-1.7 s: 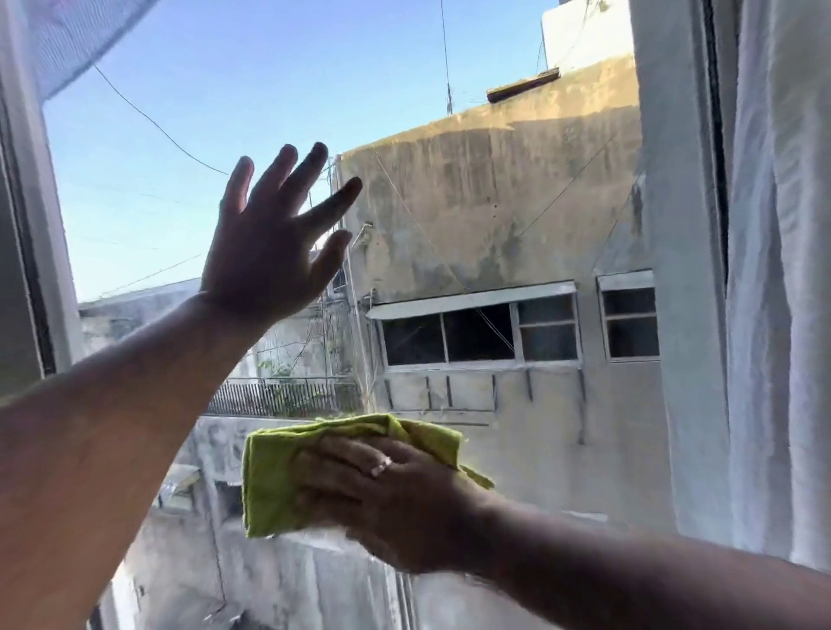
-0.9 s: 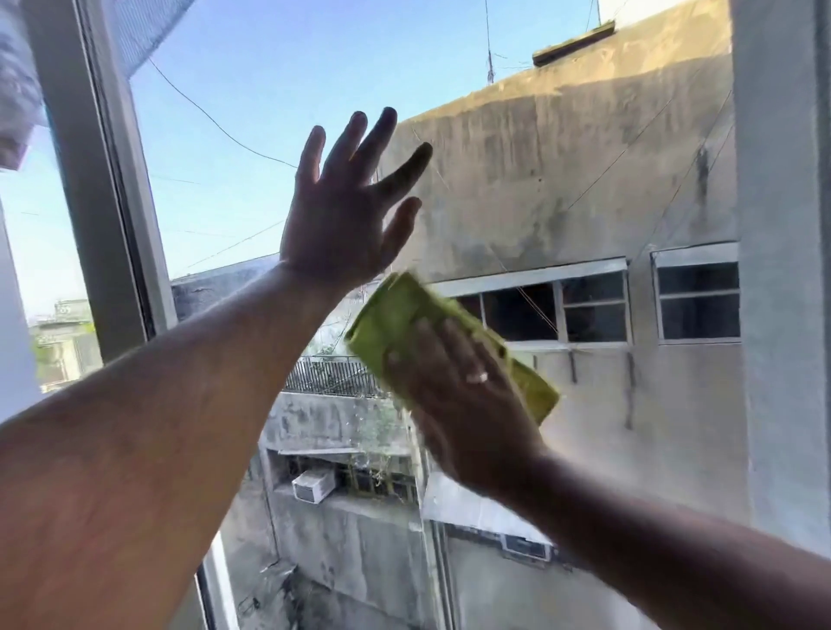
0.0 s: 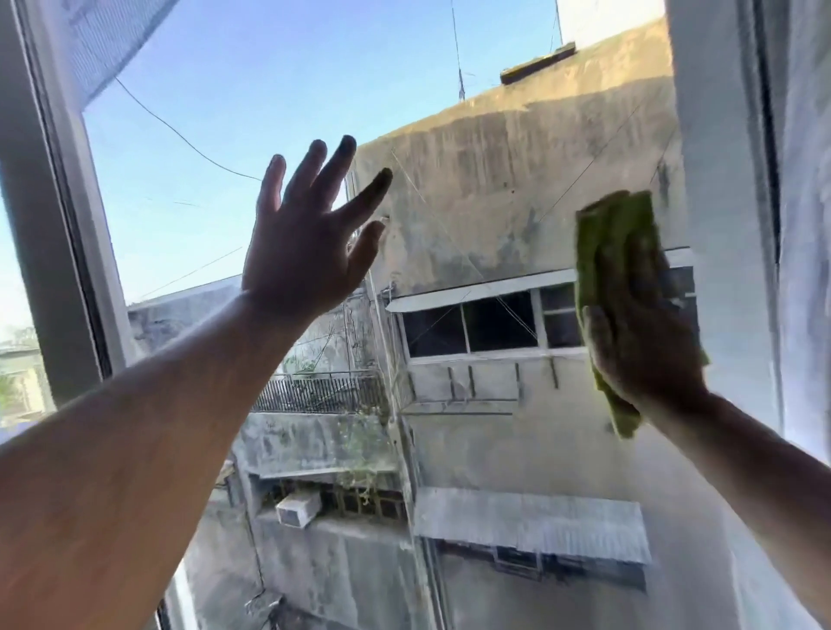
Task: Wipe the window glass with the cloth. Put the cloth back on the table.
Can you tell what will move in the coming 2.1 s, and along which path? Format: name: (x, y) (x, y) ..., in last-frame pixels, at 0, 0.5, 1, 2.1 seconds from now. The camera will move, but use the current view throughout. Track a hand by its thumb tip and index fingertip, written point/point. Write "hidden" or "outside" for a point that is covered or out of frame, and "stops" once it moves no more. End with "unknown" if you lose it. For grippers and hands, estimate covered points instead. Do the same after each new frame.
green cloth: (630, 305) (596, 262) (405, 455) hidden
left hand: (375, 218)/(377, 171) (373, 222)/(373, 177) (342, 284)/(340, 254) unknown
right hand: (591, 301)/(611, 242) (574, 272)/(554, 229) (430, 511)/(369, 483) unknown

